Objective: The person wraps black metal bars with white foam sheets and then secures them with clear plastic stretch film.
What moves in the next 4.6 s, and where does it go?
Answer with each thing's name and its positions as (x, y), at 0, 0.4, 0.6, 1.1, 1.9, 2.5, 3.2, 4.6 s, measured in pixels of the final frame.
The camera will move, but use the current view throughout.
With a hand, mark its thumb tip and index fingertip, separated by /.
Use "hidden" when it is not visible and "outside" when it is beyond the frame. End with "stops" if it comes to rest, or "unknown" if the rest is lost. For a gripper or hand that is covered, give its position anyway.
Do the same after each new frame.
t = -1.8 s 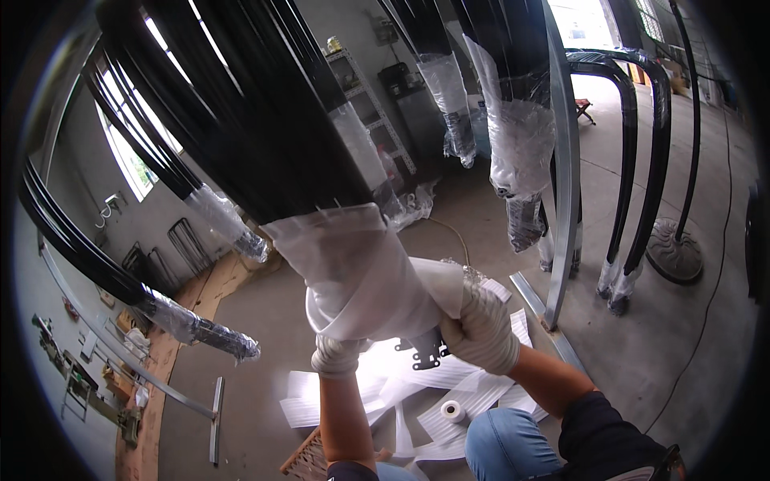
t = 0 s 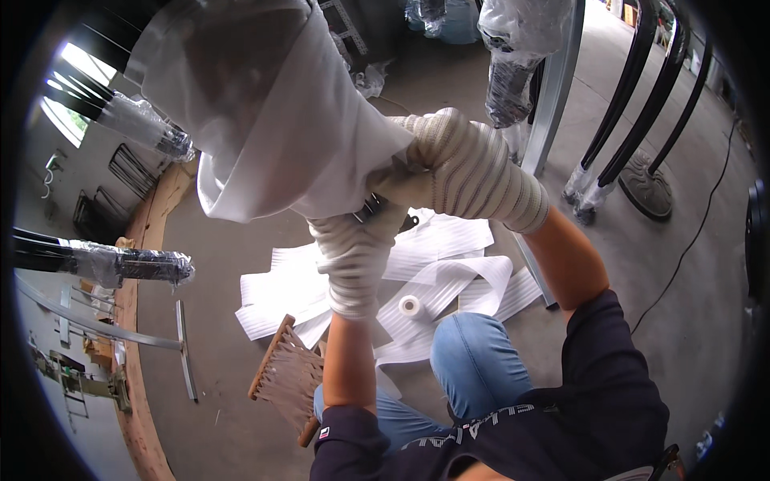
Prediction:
bundle of black metal bars: (223, 48) (216, 53) (204, 56) (199, 60) (204, 60) (283, 103) (355, 152) (355, 152)
white foam sheet: (277, 126) (277, 129) (263, 137) (260, 142) (259, 125) (267, 125) hidden (285, 104)
roll of clear stretch film: (410, 307) (410, 307) (410, 307) (410, 307) (410, 307) (410, 307) (407, 299) (430, 259)
left hand: (400, 194)/(369, 162) (382, 189)/(365, 173) (376, 200)/(361, 182) (364, 172)/(341, 163) (331, 194)/(331, 167) (318, 204)/(300, 156) (350, 347)/(350, 327) (384, 226)/(395, 234)
right hand: (384, 186)/(385, 163) (380, 181)/(373, 159) (375, 197)/(380, 175) (366, 207)/(374, 173) (391, 206)/(367, 173) (451, 206)/(441, 192) (415, 316)/(398, 300) (465, 244)/(424, 212)

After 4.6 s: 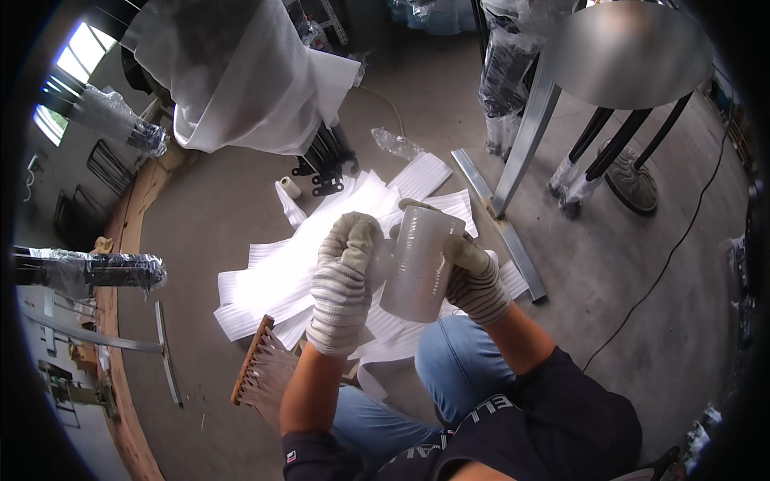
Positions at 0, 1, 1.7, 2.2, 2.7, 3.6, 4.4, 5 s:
bundle of black metal bars: (229, 42) (229, 42) (229, 42) (229, 42) outside outside hidden hidden
roll of clear stretch film: (421, 265) (453, 251) (421, 275) (444, 260) hidden hidden hidden hidden
left hand: (366, 224)/(378, 232) (416, 309)/(404, 269) (381, 291)/(368, 244) (380, 226)/(384, 228) (249, 127)/(262, 123) (240, 32)/(260, 27) (177, 55)/(179, 38) (68, 199)/(86, 127)
right hand: (457, 245)/(410, 208) (498, 238)/(473, 201) (451, 253)/(421, 222) (488, 228)/(423, 232) (504, 15)/(462, 19) unknown

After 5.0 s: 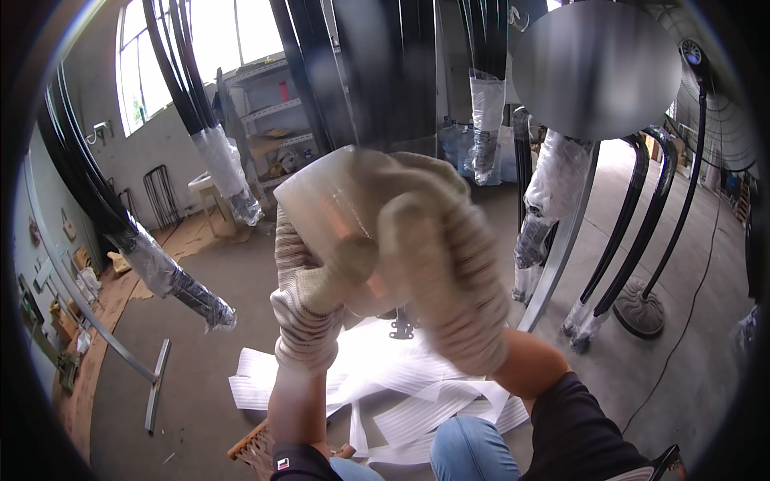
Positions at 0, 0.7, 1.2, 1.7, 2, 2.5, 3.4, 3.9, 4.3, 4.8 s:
bundle of black metal bars: (373, 96) (377, 109) (389, 113) (351, 102) (383, 108) (462, 102) (405, 121) (397, 115) (432, 120) (431, 104)
white foam sheet: hidden (421, 231) (410, 234) (378, 246) (397, 240) (458, 226) (407, 216) (396, 240) (425, 244) (438, 235)
roll of clear stretch film: (343, 228) (359, 239) (289, 202) (426, 188) (479, 185) (531, 184) (416, 319) (345, 317) (387, 297) (442, 268)
left hand: (357, 244)/(340, 205) (372, 240)/(324, 207) (360, 213)/(251, 164) (374, 169)/(376, 136) (394, 174)/(397, 142) (387, 98)/(393, 91) (446, 369)/(399, 307) (394, 354)/(343, 298) (396, 251)/(387, 217) (380, 221)/(383, 206)
right hand: (394, 204)/(393, 161) (368, 133)/(354, 133) (372, 135)/(359, 138) (345, 178)/(363, 144) (453, 150)/(437, 140) (505, 186)/(523, 139) (412, 391)/(427, 255) (438, 202)/(415, 161) (479, 199)/(443, 181) (449, 239)/(426, 220)

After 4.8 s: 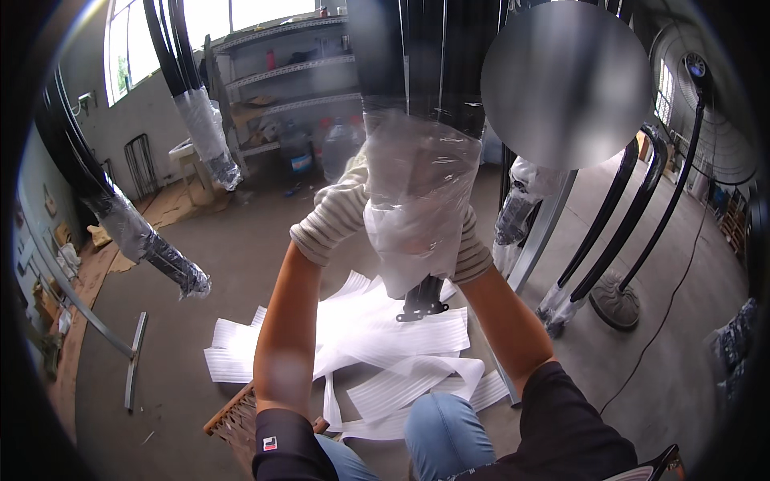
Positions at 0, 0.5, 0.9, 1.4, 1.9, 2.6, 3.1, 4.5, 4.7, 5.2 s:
bundle of black metal bars: (421, 72) (398, 84) (409, 99) (368, 128) (390, 143) (513, 151) (414, 174) (504, 169) (479, 174) (455, 191)
white foam sheet: (417, 204) (398, 208) (402, 187) (368, 194) (390, 205) (508, 194) (407, 218) (490, 228) (464, 219) (447, 205)
roll of clear stretch film: (420, 235) (476, 209) (462, 292) (336, 310) (426, 316) (527, 315) (393, 365) (522, 287) (527, 303) (383, 328)
left hand: (359, 186)/(362, 171) (379, 196)/(382, 142) (473, 356)/(433, 266) (369, 331)/(322, 277) (387, 226)/(376, 193) (481, 323)/(473, 247) (396, 378)/(393, 336) (446, 270)/(456, 248) (439, 261)/(455, 247) (423, 281)/(425, 257)
right hand: (429, 206)/(407, 186) (507, 183)/(445, 164) (470, 343)/(474, 234) (395, 220)/(388, 187) (425, 244)/(417, 197) (507, 338)/(537, 283) (421, 396)/(437, 318) (495, 286)/(512, 257) (514, 314)/(525, 279) (373, 349)/(409, 299)

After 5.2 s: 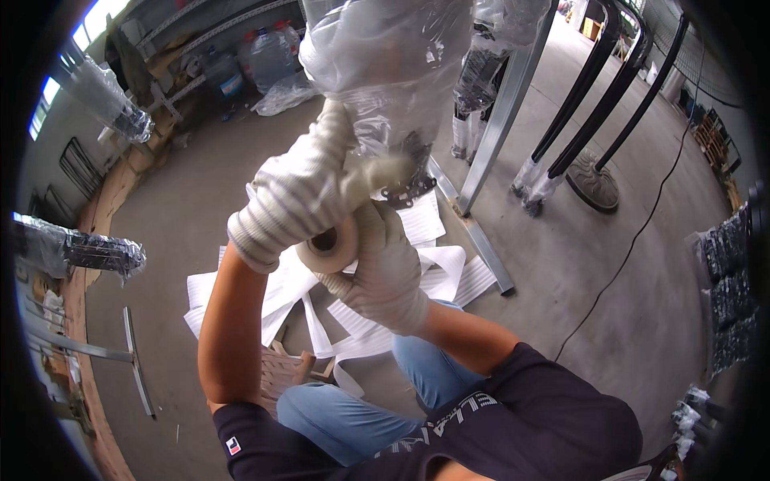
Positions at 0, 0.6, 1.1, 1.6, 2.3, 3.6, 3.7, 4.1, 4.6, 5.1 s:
bundle of black metal bars: (391, 42) (339, 39) (426, 23) (420, 14) (459, 46) (333, 60) (320, 61) outside outside outside
white foam sheet: (383, 60) (334, 61) (407, 66) (418, 69) (450, 79) (327, 91) (315, 92) (223, 101) (363, 41) (333, 55)
roll of clear stretch film: (330, 240) (315, 230) (255, 199) (444, 242) (453, 273) (225, 223) (231, 214) (329, 211) (474, 214) (493, 209)
left hand: (367, 166)/(363, 133) (318, 294)/(320, 182) (247, 204)/(273, 157) (421, 201)/(410, 162) (377, 227)/(386, 216) (249, 238)/(235, 205) (235, 222)/(234, 202) (282, 219)/(274, 203) (411, 190)/(391, 150) (413, 198)/(341, 134)
right hand: (326, 269)/(354, 194) (317, 272)/(332, 196) (352, 180)/(336, 134) (377, 220)/(359, 159) (506, 255)/(451, 227) (321, 173)/(290, 179) (312, 180)/(283, 186) (318, 183)/(298, 181) (495, 203)/(453, 184) (526, 184)/(477, 165)

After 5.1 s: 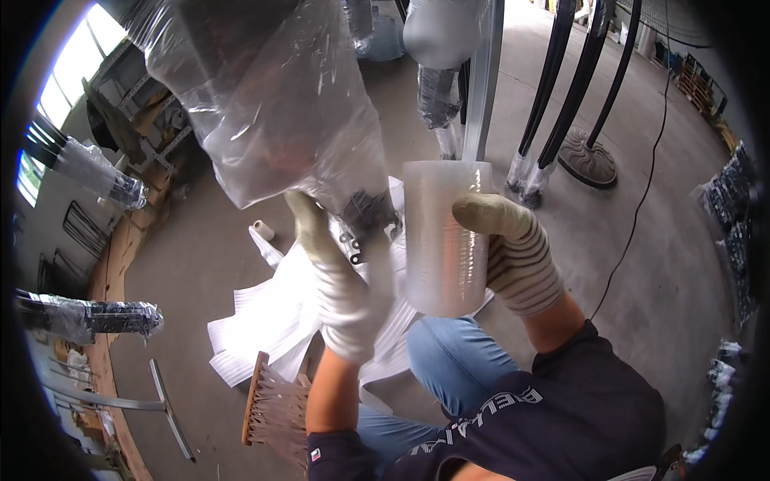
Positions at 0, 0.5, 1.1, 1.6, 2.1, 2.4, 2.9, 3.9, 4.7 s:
bundle of black metal bars: (241, 54) (182, 83) (162, 103) (127, 145) (252, 66) (150, 64) (86, 91) (65, 147) (204, 24)
white foam sheet: (277, 114) (219, 151) (195, 154) (171, 206) (283, 148) (212, 159) (185, 179) (144, 224) (237, 80)
roll of clear stretch film: (446, 238) (340, 291) (263, 305) (296, 237) (333, 172) (355, 138) (364, 173) (456, 140) (489, 178)
left hand: (381, 233)/(294, 194) (360, 286)/(304, 220) (289, 358)/(238, 268) (209, 296)/(206, 258) (294, 213)/(277, 181) (362, 228)/(322, 202) (321, 218)/(294, 174) (252, 277)/(266, 219) (362, 164)/(373, 164)
right hand: (469, 211)/(429, 193) (321, 352)/(366, 198) (300, 234)/(306, 158) (289, 279)/(258, 231) (332, 171)/(338, 112) (344, 193)/(376, 100) (350, 220)/(347, 142) (442, 158)/(455, 89) (532, 171)/(462, 132)

